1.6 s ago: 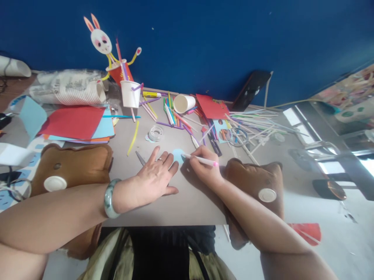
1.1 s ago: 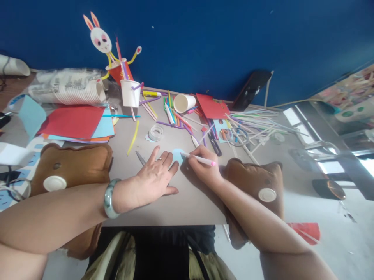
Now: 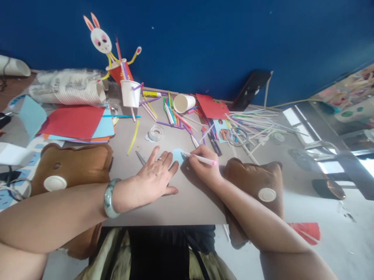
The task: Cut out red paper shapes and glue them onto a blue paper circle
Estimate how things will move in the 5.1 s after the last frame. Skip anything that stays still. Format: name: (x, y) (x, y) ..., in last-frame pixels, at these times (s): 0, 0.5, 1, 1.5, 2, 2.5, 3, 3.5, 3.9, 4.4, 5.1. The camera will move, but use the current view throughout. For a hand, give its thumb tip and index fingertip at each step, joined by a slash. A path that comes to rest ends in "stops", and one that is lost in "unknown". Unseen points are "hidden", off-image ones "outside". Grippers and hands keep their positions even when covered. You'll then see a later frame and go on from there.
white marker with pink end: (199, 159) (208, 157) (202, 154) (197, 159) (199, 159) (198, 158) (201, 160) (202, 160) (202, 160) (201, 162) (198, 162)
right hand: (192, 156)/(192, 159) (199, 151)/(199, 154) (194, 151)/(195, 149) (190, 158)/(190, 159) (192, 155)/(192, 156) (189, 156)/(191, 156) (191, 158)/(194, 161) (193, 158)/(195, 160) (193, 158)/(195, 160) (191, 160)/(193, 162) (189, 161)/(190, 162)

